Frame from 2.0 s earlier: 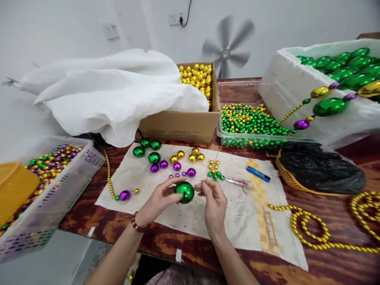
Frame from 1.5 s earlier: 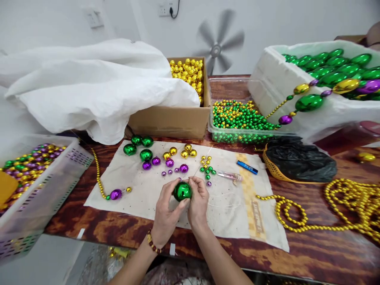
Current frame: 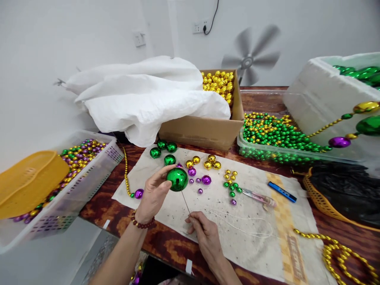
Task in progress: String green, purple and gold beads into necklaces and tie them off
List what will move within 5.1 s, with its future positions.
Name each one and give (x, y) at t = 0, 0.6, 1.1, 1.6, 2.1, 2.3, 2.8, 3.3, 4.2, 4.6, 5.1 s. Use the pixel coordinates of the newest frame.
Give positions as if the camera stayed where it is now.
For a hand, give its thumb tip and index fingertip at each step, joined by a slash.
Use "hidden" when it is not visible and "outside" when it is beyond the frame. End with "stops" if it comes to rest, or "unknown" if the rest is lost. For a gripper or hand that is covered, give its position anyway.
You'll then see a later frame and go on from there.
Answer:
large green bead: (177, 180) (183, 190) (181, 189) (173, 179) (177, 186) (178, 188) (178, 182) (170, 170) (172, 173) (170, 171) (173, 174)
long needle with white thread: (186, 203) (187, 206) (186, 205) (181, 201) (184, 202) (185, 202) (182, 198) stops
left hand: (171, 181)/(174, 167) (176, 196)/(180, 176) (175, 194)/(179, 176) (170, 184)/(171, 166) (175, 190)/(179, 172) (175, 194)/(179, 174) (177, 185)/(176, 168) (165, 169)/(167, 158) (166, 172)/(170, 160) (165, 171)/(168, 159) (168, 174)/(171, 160)
right hand: (192, 217)/(188, 222) (189, 210)/(184, 214) (188, 211)/(184, 216) (186, 215)/(182, 219) (187, 211)/(183, 214) (187, 209)/(183, 213) (186, 210)/(182, 212) (189, 218)/(185, 221) (186, 214)/(182, 219) stops

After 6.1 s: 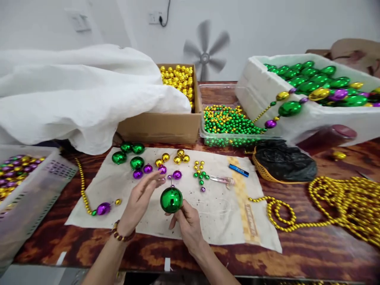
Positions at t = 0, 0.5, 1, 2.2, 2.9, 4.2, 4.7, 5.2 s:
large green bead: (172, 200) (191, 216) (189, 208) (169, 209) (177, 216) (137, 200) (128, 200) (121, 198)
long needle with white thread: (172, 184) (179, 186) (186, 188) (162, 189) (186, 197) (242, 179) (252, 178) (263, 178)
small purple bead: (203, 189) (203, 189) (188, 173) (154, 177) hidden hidden hidden hidden
left hand: (158, 184)/(164, 173) (200, 182)/(200, 180) (189, 174)/(190, 174) (155, 179)/(156, 172) (185, 195)/(187, 199) (153, 194)/(155, 194) (135, 198)/(136, 197) (157, 175)/(166, 171)
right hand: (174, 207)/(170, 213) (192, 220)/(188, 230) (190, 219)/(187, 229) (175, 221)/(176, 231) (189, 204)/(188, 199) (228, 193)/(226, 193) unknown

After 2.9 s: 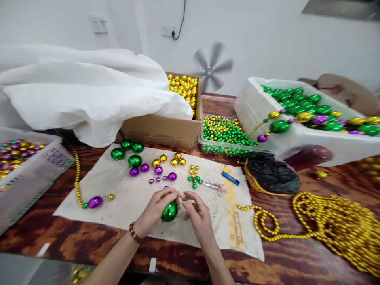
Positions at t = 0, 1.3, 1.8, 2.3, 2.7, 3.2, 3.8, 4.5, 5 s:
large green bead: (169, 211) (132, 194) (121, 195) (115, 192) stops
long needle with white thread: (179, 196) (231, 183) (240, 183) (249, 183) (257, 183) (217, 180) (171, 196) stops
medium purple bead: (172, 177) (172, 177) (172, 177) (172, 177) (172, 177) (175, 174) (162, 172) stops
left hand: (178, 193)/(179, 198) (147, 191)/(149, 191) (128, 194)/(129, 193) (153, 174)/(161, 171) (160, 175)/(168, 171) (177, 179)/(178, 170) (160, 174)/(161, 164) stops
right hand: (181, 202)/(180, 199) (217, 194)/(216, 195) unknown

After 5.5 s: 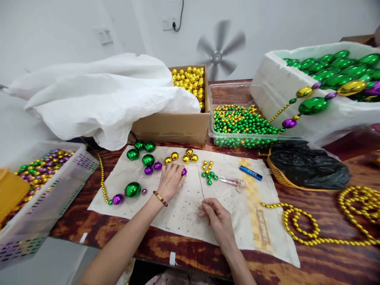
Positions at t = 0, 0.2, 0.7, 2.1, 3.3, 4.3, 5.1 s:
long needle with white thread: (201, 186) (205, 187) (202, 185) (183, 196) (177, 196) stops
medium gold bead: (186, 159) (186, 159) (185, 160) (176, 181) (166, 176) (170, 182) (164, 173)
left hand: (183, 176)/(184, 170) (188, 168)/(184, 162) (187, 164)/(187, 157) (176, 187)/(176, 171) (166, 180)/(165, 166) (167, 188)/(168, 172) (162, 174)/(164, 163)
right hand: (205, 203)/(203, 206) (206, 202)/(204, 205) (205, 202)/(202, 205) (187, 209)/(183, 213) (182, 210)/(178, 215) (180, 205)/(176, 208) (181, 210)/(177, 215)

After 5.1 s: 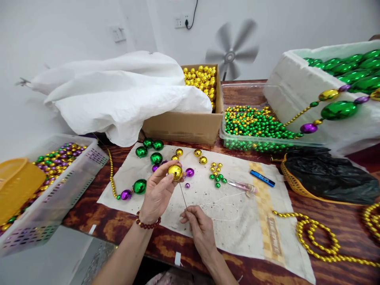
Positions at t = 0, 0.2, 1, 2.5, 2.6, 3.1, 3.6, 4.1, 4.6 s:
long needle with white thread: (183, 196) (183, 196) (185, 197) (182, 194) (181, 194) (184, 193) (218, 183) (225, 184) (198, 187)
medium gold bead: (175, 173) (177, 175) (181, 183) (175, 172) (176, 172) (183, 181) (218, 196) (224, 196) (204, 200)
small green bead: (212, 177) (212, 177) (212, 177) (212, 177) (212, 177) (212, 177) (212, 177) (212, 177) (192, 171)
left hand: (173, 174)/(175, 162) (176, 176)/(177, 163) (180, 187)/(179, 172) (175, 173)/(175, 161) (175, 174)/(176, 162) (183, 185)/(182, 170) (199, 179)/(203, 175) (212, 177)/(215, 176) (191, 170)/(192, 168)
right hand: (188, 211)/(184, 216) (188, 210)/(184, 215) (187, 204)/(183, 207) (186, 210)/(182, 214) (186, 210)/(182, 214) (185, 200)/(182, 203) (216, 207)/(213, 207) (225, 207)/(221, 207) (212, 212)/(206, 213)

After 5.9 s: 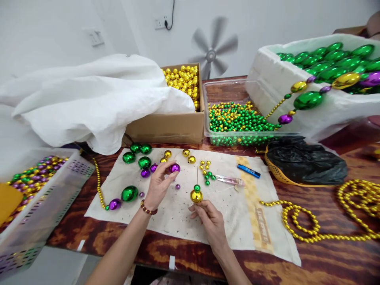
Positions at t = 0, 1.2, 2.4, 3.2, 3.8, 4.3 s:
long needle with white thread: (197, 176) (175, 187) (183, 202) (202, 208) (181, 172) (174, 176)
medium purple bead: (175, 168) (164, 171) (171, 177) (192, 186) (186, 181) (180, 184)
medium gold bead: (197, 196) (180, 201) (179, 194) (198, 200) (195, 199) (191, 202)
small green bead: (197, 188) (178, 195) (177, 187) (196, 194) (191, 190) (186, 193)
small gold bead: (204, 172) (204, 172) (204, 172) (191, 168) (179, 164) (169, 169)
left hand: (177, 172)/(176, 161) (163, 175)/(162, 162) (170, 181)/(168, 169) (207, 176)/(210, 173) (179, 164)/(181, 162) (168, 168)/(173, 165)
right hand: (197, 205)/(194, 208) (185, 210)/(181, 213) (183, 202)/(180, 206) (201, 206)/(199, 209) (200, 207)/(198, 214) (196, 210)/(195, 216)

